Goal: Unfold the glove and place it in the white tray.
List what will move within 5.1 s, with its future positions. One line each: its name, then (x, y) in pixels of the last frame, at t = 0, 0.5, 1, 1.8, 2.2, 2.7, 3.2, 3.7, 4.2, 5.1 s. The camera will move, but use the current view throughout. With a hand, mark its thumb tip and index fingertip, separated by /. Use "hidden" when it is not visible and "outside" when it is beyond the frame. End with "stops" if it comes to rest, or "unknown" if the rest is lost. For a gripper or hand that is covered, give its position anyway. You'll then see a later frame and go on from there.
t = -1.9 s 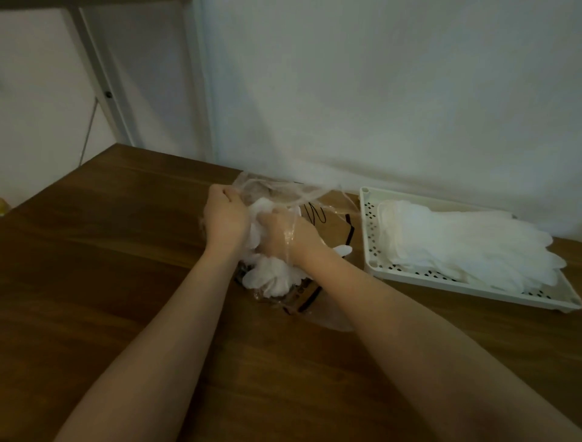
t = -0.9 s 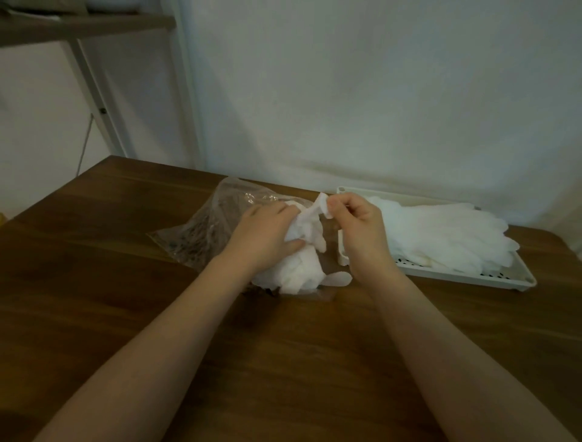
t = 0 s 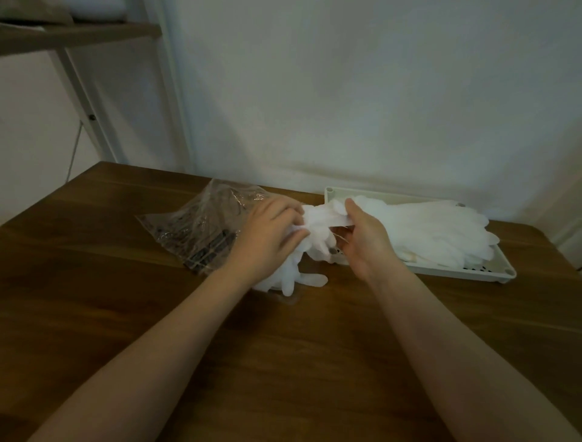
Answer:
bunch of crumpled white gloves: (286, 257) (281, 257) (283, 260) (266, 251) (289, 265) stops
white disposable glove: (320, 223) (301, 228) (301, 210) (393, 227) (433, 233) (416, 245) (465, 237) (472, 214) (502, 141) (416, 221)
left hand: (307, 229)/(301, 228) (283, 192)/(288, 199) (291, 179)/(297, 175) (295, 218)/(283, 212) (377, 237)/(366, 241) (412, 162)/(412, 176) (427, 152)/(431, 162) (423, 148)/(430, 152) (450, 105)/(450, 111) (360, 225)/(355, 228)
right hand: (344, 200)/(331, 208) (322, 212)/(312, 216) (316, 196)/(305, 207) (421, 168)/(405, 181) (465, 179)/(445, 173) (404, 208)/(393, 178) (435, 197)/(434, 202) (466, 211)/(455, 208) (525, 142)/(513, 145) (453, 211)/(447, 244)

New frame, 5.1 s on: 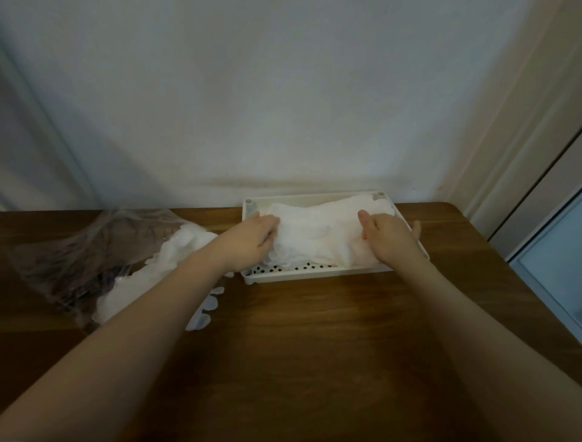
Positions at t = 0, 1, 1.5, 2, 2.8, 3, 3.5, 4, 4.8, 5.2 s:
bunch of crumpled white gloves: (159, 273) (159, 273) (159, 273) (159, 273) (158, 305) (156, 306) (140, 314) (150, 302) (136, 297) (136, 297)
white disposable glove: hidden hidden hidden hidden (192, 261) (181, 243) (191, 235) (269, 235) (258, 257) (314, 255)
left hand: (275, 237)/(273, 241) (315, 257)/(301, 214) (303, 247)/(277, 205) (193, 221)/(201, 205) (199, 254)/(210, 240) (195, 249)/(199, 241) (205, 246)/(193, 254) (194, 262)/(181, 243) (259, 182)/(270, 189) (282, 197)/(294, 209)
right hand: (363, 207)/(364, 240) (321, 254)/(332, 209) (320, 254)/(334, 201) (210, 236)/(213, 245) (220, 236)/(218, 244) (229, 214)/(221, 224) (233, 213)/(221, 214) (289, 201)/(285, 196) (282, 214)/(273, 218) (311, 210)/(313, 216)

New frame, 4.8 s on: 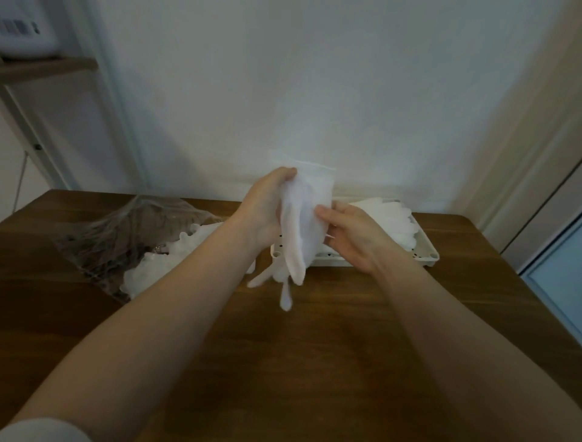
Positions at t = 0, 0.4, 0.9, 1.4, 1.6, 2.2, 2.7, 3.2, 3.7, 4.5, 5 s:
white disposable glove: (302, 223) (344, 229) (375, 209) (341, 220) (347, 224) stops
white disposable glove: hidden hidden hidden hidden hidden hidden hidden (237, 236) (267, 230) (221, 235) (222, 237)
left hand: (300, 173)/(308, 180) (318, 186)/(325, 200) (332, 193)/(337, 204) (307, 198)/(303, 209) (306, 199)/(299, 205) (322, 220)/(315, 212) (274, 181)/(282, 170) (229, 198)/(233, 185) (245, 226)/(235, 223) (193, 175)/(206, 193) (221, 218)/(226, 211)
right hand: (315, 202)/(306, 207) (339, 202)/(340, 208) (397, 200)/(400, 207) (337, 215)/(329, 195) (340, 231)/(342, 205) (354, 243)/(365, 207) (280, 216)/(277, 204) (239, 212)/(242, 222) (287, 194)/(271, 199) (221, 205)/(217, 204) (231, 203)/(221, 211)

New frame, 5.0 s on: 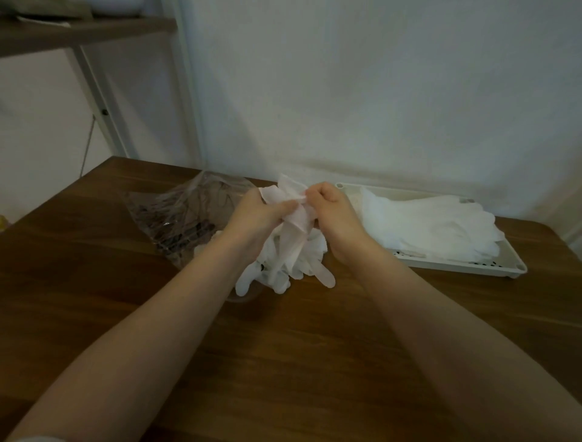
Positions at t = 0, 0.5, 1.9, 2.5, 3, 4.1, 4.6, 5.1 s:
bunch of crumpled white gloves: (259, 267) (264, 252) (268, 246) stops
white disposable glove: (296, 223) (333, 218) (427, 218) (439, 223) (420, 223) (440, 222) stops
left hand: (299, 203)/(301, 196) (263, 224)/(262, 215) (396, 176)/(395, 181) (392, 195)/(382, 194) (379, 192)/(364, 188) (350, 146)/(365, 139) (267, 165)/(284, 155) (313, 202)/(308, 176)
right hand: (307, 188)/(298, 195) (340, 177)/(335, 179) (448, 217)/(434, 220) (447, 208)/(456, 207) (416, 202)/(414, 178) (349, 204)/(342, 187) (244, 232)/(250, 227) (324, 177)/(309, 182)

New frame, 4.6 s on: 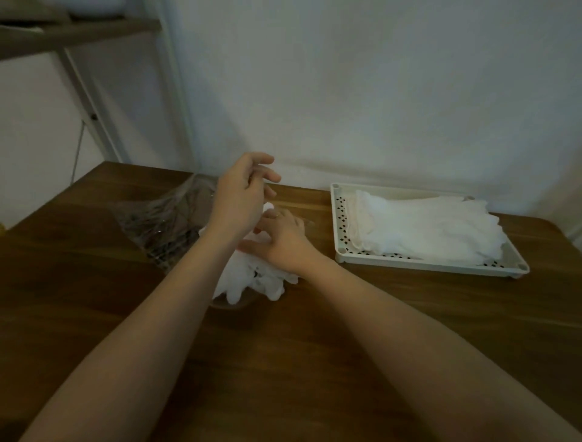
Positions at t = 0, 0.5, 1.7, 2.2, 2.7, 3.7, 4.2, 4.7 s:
white disposable glove: hidden (288, 227) (338, 247) (394, 249) (449, 263) (482, 213) (449, 220) (448, 230)
left hand: (256, 169)/(274, 158) (305, 206)/(299, 179) (331, 198)/(336, 204) (296, 181)/(298, 191) (369, 217)/(370, 222) (396, 195)/(394, 202) (379, 206)/(380, 201) (394, 229)/(356, 196)
right hand: (236, 238)/(243, 232) (316, 179)/(300, 185) (330, 220)/(325, 216) (363, 202)/(347, 198) (420, 231)/(416, 237) (445, 201)/(468, 205) (426, 198)/(425, 174) (414, 250)/(427, 204)

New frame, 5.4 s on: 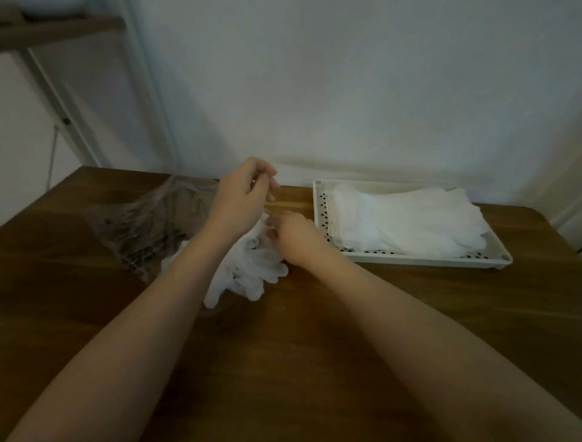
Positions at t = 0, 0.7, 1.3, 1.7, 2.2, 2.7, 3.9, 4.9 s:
bunch of crumpled white gloves: (241, 262) (230, 273) stops
white disposable glove: hidden (283, 212) (315, 221) (338, 219) (319, 233) (380, 211) (399, 219) (414, 220)
left hand: (263, 172)/(277, 172) (271, 233)/(261, 214) (313, 213)/(303, 204) (283, 184)/(283, 175) (313, 177)/(334, 168) (351, 166)/(342, 173) (367, 219)/(333, 233) (306, 179)/(320, 157)
right hand: (272, 229)/(269, 228) (309, 186)/(300, 187) (338, 174)/(326, 177) (363, 183)/(354, 198) (330, 208)/(322, 195) (398, 184)/(402, 197) (389, 241)/(418, 199) (320, 218)/(312, 213)

